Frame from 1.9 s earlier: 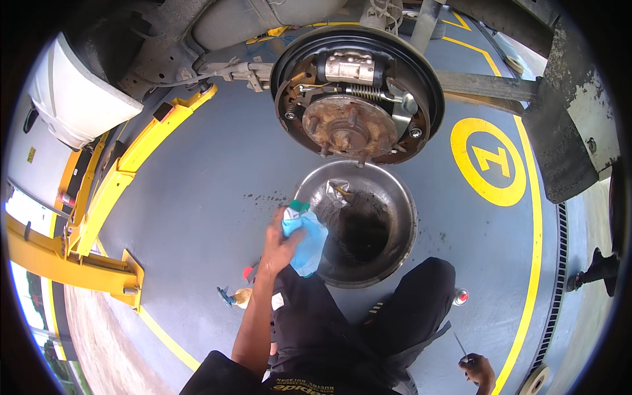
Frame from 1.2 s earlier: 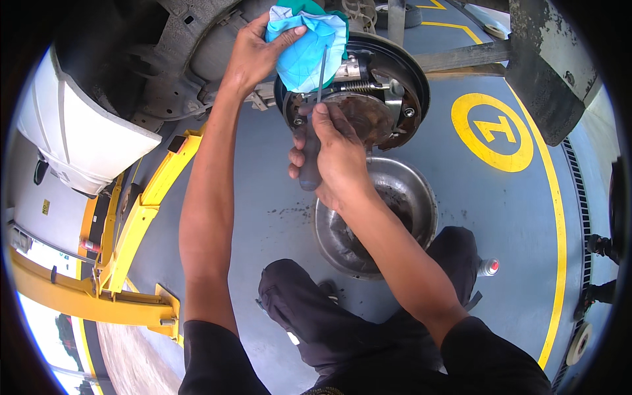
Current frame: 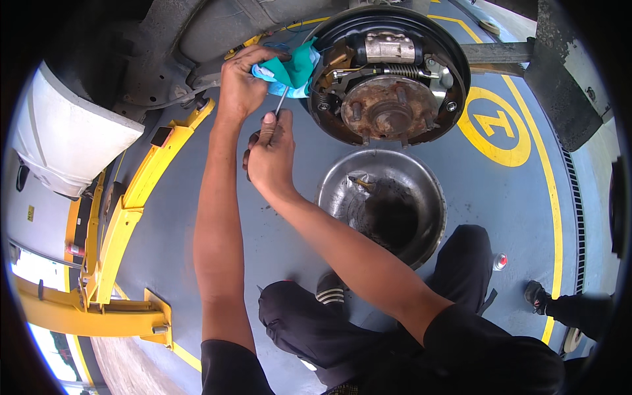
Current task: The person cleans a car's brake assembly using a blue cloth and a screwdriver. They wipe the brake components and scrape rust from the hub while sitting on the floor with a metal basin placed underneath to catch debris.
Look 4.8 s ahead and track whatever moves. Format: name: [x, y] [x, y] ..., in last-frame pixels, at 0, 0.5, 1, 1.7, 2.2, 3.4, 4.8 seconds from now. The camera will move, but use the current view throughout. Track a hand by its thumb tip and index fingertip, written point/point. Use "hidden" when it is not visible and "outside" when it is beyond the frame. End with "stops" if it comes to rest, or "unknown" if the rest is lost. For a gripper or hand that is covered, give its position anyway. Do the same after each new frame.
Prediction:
blue and green cloth: [291, 71] [288, 69] [278, 106] [301, 78] [375, 146] [420, 141] [416, 34]
screwdriver with black and blue handle: [275, 120] [291, 107] [331, 188] [296, 119] [399, 161] [444, 145] [481, 77]
left hand: [269, 70]/[284, 57] [259, 70]/[266, 54] [265, 114]/[252, 101] [291, 77]/[290, 59] [368, 149]/[366, 143] [412, 143]/[407, 136] [427, 15]/[436, 10]
right hand: [268, 111]/[264, 126] [286, 107]/[281, 119] [326, 193]/[323, 196] [290, 119]/[289, 131] [398, 169]/[403, 166] [446, 157]/[447, 145] [484, 86]/[473, 68]

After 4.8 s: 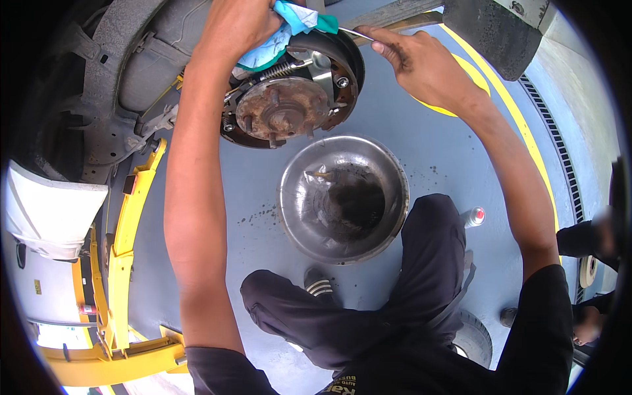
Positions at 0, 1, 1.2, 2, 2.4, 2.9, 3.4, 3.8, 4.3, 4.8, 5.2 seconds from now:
blue and green cloth: [284, 32] [410, 128] [397, 66] [385, 108] [320, 140] [308, 139] [218, 116] [197, 120] [211, 97] [254, 133] [343, 129]
screwdriver with black and blue handle: [373, 40] [485, 164] [432, 109] [380, 96] [343, 138] [352, 138] [262, 149] [257, 190] [229, 151] [274, 165] [366, 149]
left hand: [288, 9]/outside [404, 125]/[398, 115] [381, 66]/[376, 59] [364, 103]/[364, 97] [301, 138]/[297, 137] [302, 145]/[293, 140] [212, 128]/[201, 121] [184, 121]/[175, 111] [209, 99]/[200, 85] [253, 137]/[246, 130] [339, 129]/[330, 127]
right hand: [377, 49]/[365, 35] [484, 188]/[482, 164] [454, 141]/[437, 107] [403, 100]/[386, 93] [354, 152]/[336, 136] [355, 149]/[348, 130] [256, 166]/[264, 137] [254, 207]/[258, 171] [217, 163]/[235, 134] [267, 173]/[276, 151] [361, 161]/[362, 146]

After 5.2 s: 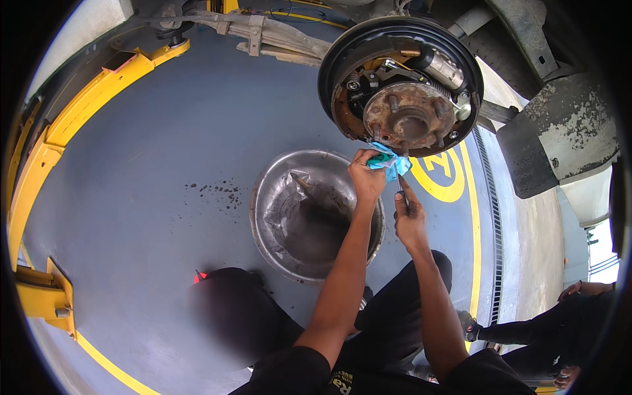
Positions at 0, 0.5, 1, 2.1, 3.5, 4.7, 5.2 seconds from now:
blue and green cloth: [390, 161] [404, 39] [403, 33] [465, 55] [449, 64] outside [444, 53]
screwdriver with black and blue handle: [402, 190] [523, 159] hidden hidden [484, 69] hidden [508, 117]
left hand: [385, 159]/[380, 152] [402, 25]/[391, 0] [408, 31]/[413, 10] [472, 47]/[475, 34] [455, 58]/[467, 40] outside [450, 50]/[457, 31]
right hand: [395, 197]/[397, 185] [523, 184]/[523, 156] [498, 51]/[479, 35] unknown

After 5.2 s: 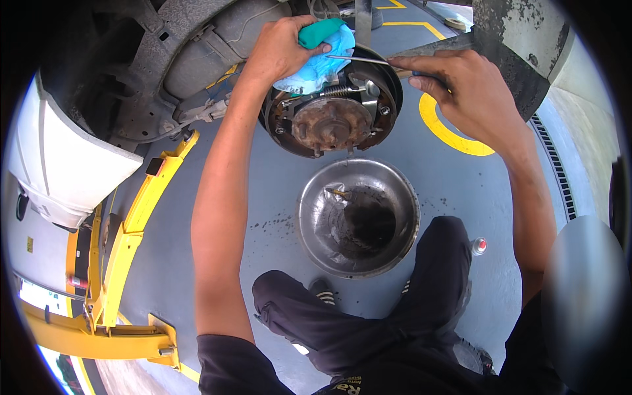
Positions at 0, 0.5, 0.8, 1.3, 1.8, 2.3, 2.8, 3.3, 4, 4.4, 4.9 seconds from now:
blue and green cloth: [321, 54] [335, 48] [375, 51] [405, 84] [390, 203] [329, 48] [330, 60] [309, 59] [383, 148] [397, 200] [308, 69]
screwdriver with black and blue handle: [393, 65] [383, 54] [415, 81] [422, 121] [385, 242] [424, 126] [379, 72] [356, 50] [402, 208] [409, 262] [407, 108]
left hand: [321, 49]/[317, 27] [309, 40]/[314, 29] [348, 38]/[356, 33] [396, 62]/[399, 62] [380, 190]/[385, 187] [315, 43]/[297, 35] [313, 48]/[319, 33] [293, 49]/[300, 35] [404, 148]/[405, 145] [384, 191]/[389, 184] [301, 56]/[286, 47]
right hand: [419, 79]/[402, 64] [399, 66]/[383, 53] [427, 97]/[415, 78] [418, 131]/[414, 111] [388, 252]/[388, 238] [436, 147]/[429, 118] [395, 87]/[380, 65] [388, 62]/[370, 45] [377, 180]/[374, 173] [413, 271]/[410, 255] [426, 142]/[407, 107]

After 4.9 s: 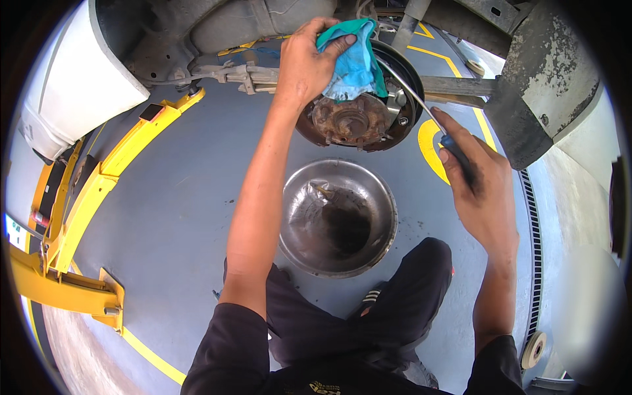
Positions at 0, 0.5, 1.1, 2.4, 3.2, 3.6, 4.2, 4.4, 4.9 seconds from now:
blue and green cloth: [352, 59] [342, 40] [287, 93] [366, 171] [303, 126] [303, 128] [319, 146] [320, 141] [314, 188]
screwdriver with black and blue handle: [436, 122] [386, 71] hidden [385, 200] [315, 156] [324, 164] [348, 166] [347, 157] [377, 231]
left hand: [351, 45]/[339, 32] [332, 23]/[322, 13] [283, 90]/[278, 80] [347, 168]/[347, 164] [296, 119]/[290, 114] [296, 126]/[297, 117] [309, 143]/[305, 137] [311, 139]/[308, 131] [307, 172]/[308, 162]
right hand: [444, 156]/[436, 121] [407, 94]/[393, 71] [310, 103]/[306, 99] [382, 210]/[382, 191] [316, 172]/[318, 148] [322, 170]/[321, 148] [348, 180]/[343, 163] [354, 174]/[347, 157] [373, 240]/[374, 218]

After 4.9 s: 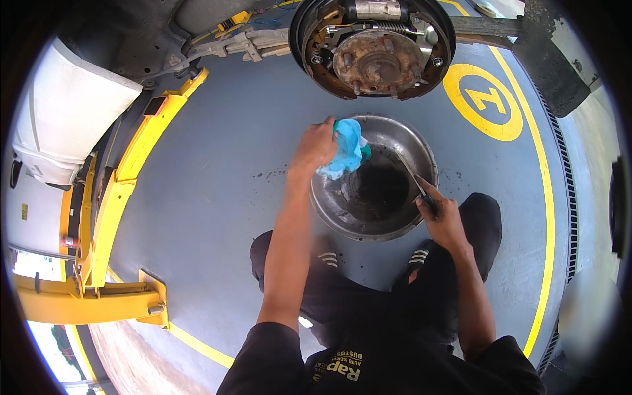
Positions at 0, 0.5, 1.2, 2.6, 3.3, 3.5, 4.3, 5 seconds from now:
blue and green cloth: [345, 148] [321, 39] [309, 67] [343, 35] [338, 36] [329, 34] [323, 141] [344, 99]
screwdriver with black and blue handle: [420, 188] [324, 94] [316, 118] [312, 97] [318, 90] [325, 68] [391, 181] [373, 127]
left hand: [334, 132]/[333, 121] [311, 33]/[305, 19] [286, 73]/[301, 56] [314, 50]/[329, 32] [318, 42]/[332, 25] [309, 56]/[316, 40] [299, 122]/[298, 122] [334, 104]/[328, 92]
right hand: [417, 199]/[415, 174] [311, 111]/[327, 78] [308, 126]/[319, 98] [294, 89]/[316, 63] [307, 90]/[325, 70] [312, 80]/[331, 56] [381, 198]/[382, 167] [376, 133]/[360, 104]

